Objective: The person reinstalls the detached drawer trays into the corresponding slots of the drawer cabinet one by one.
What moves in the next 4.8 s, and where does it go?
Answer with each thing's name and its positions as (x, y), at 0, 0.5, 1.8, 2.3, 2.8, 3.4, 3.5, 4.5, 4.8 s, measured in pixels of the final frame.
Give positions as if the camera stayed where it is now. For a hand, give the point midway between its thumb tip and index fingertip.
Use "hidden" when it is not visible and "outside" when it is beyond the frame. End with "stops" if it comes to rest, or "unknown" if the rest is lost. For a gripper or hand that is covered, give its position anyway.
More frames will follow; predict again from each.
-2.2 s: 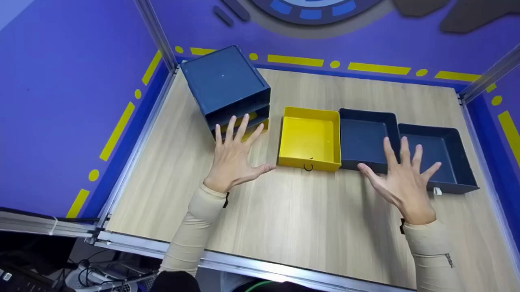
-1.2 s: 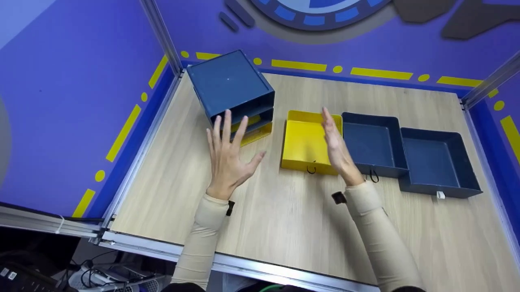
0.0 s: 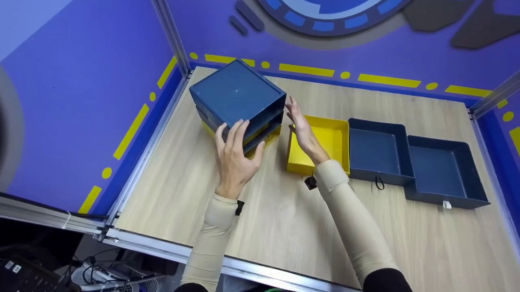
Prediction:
dark blue drawer with white tab: (444, 172) (444, 172) (451, 169) (424, 143) (365, 137) (317, 144) (312, 144) (291, 140) (287, 138)
left hand: (258, 135) (231, 120) (238, 125) stops
right hand: (296, 105) (376, 142) (451, 197) (430, 183) (378, 176) (339, 183) (335, 182) (317, 178) (312, 175)

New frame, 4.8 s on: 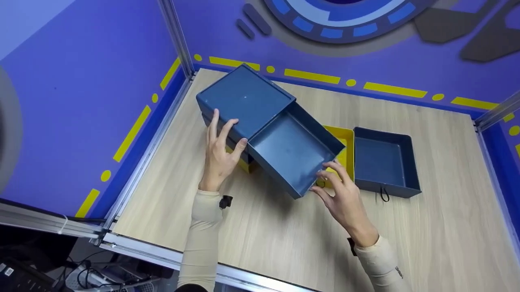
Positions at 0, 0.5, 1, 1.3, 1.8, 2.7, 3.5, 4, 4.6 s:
dark blue drawer with white tab: (294, 148) (293, 147) (293, 146) (289, 141) (280, 134) (271, 127) (269, 126) (267, 124) (265, 123)
right hand: (317, 185) (319, 188) (315, 182) (310, 174) (299, 165) (286, 158) (285, 154) stops

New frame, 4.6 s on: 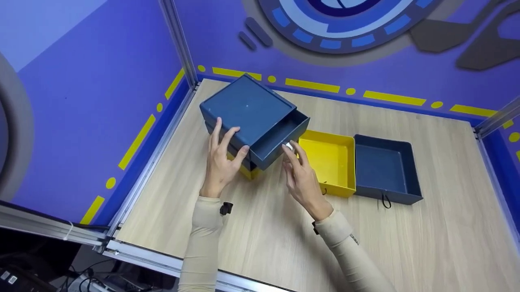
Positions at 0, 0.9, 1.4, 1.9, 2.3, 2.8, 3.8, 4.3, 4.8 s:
dark blue drawer with white tab: (266, 131) (264, 129) (263, 127) (260, 126) (257, 123) (252, 121) (271, 138) stops
right hand: (286, 157) (284, 155) (282, 154) (279, 154) (276, 153) (273, 151) (284, 152) (328, 168) (375, 193)

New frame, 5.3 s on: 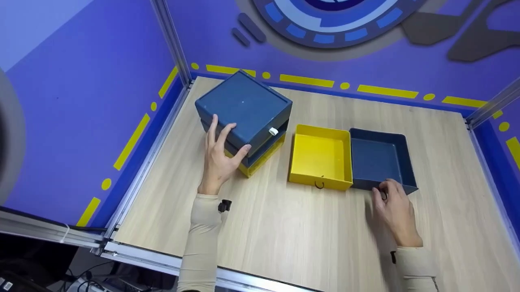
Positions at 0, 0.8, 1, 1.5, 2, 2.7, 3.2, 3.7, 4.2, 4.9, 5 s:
dark blue drawer with black loop: (382, 161) (388, 164) (396, 158) (378, 153) (337, 157) (305, 164) (292, 165) (289, 162) (289, 161) (285, 157) (284, 157)
right hand: (379, 192) (390, 188) (398, 187) (386, 184) (351, 189) (324, 194) (314, 195) (310, 188) (309, 193) (305, 189) (305, 188)

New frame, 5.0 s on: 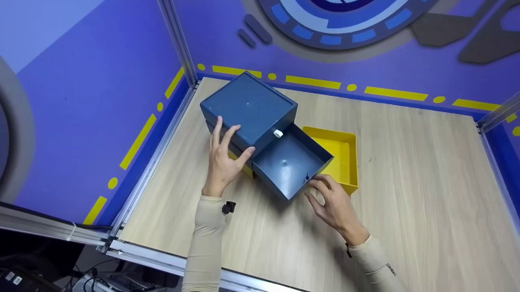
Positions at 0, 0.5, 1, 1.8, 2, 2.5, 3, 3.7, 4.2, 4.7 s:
dark blue drawer with black loop: (288, 160) (286, 158) (284, 156) (280, 153) (279, 152) (277, 150) (276, 149) stops
right hand: (309, 191) (306, 189) (303, 185) (297, 179) (295, 177) (292, 175) (290, 173) (287, 171) (286, 170) (282, 168)

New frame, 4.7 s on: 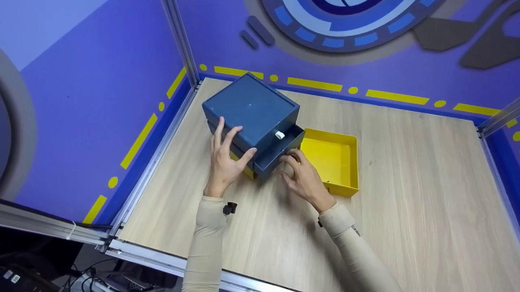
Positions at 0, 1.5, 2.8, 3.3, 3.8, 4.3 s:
yellow drawer with black loop: (328, 161) (328, 161) (328, 161) (330, 162) (327, 171) (309, 178)
right hand: (283, 169) (274, 162) (318, 187) (326, 189) (330, 198) (318, 209)

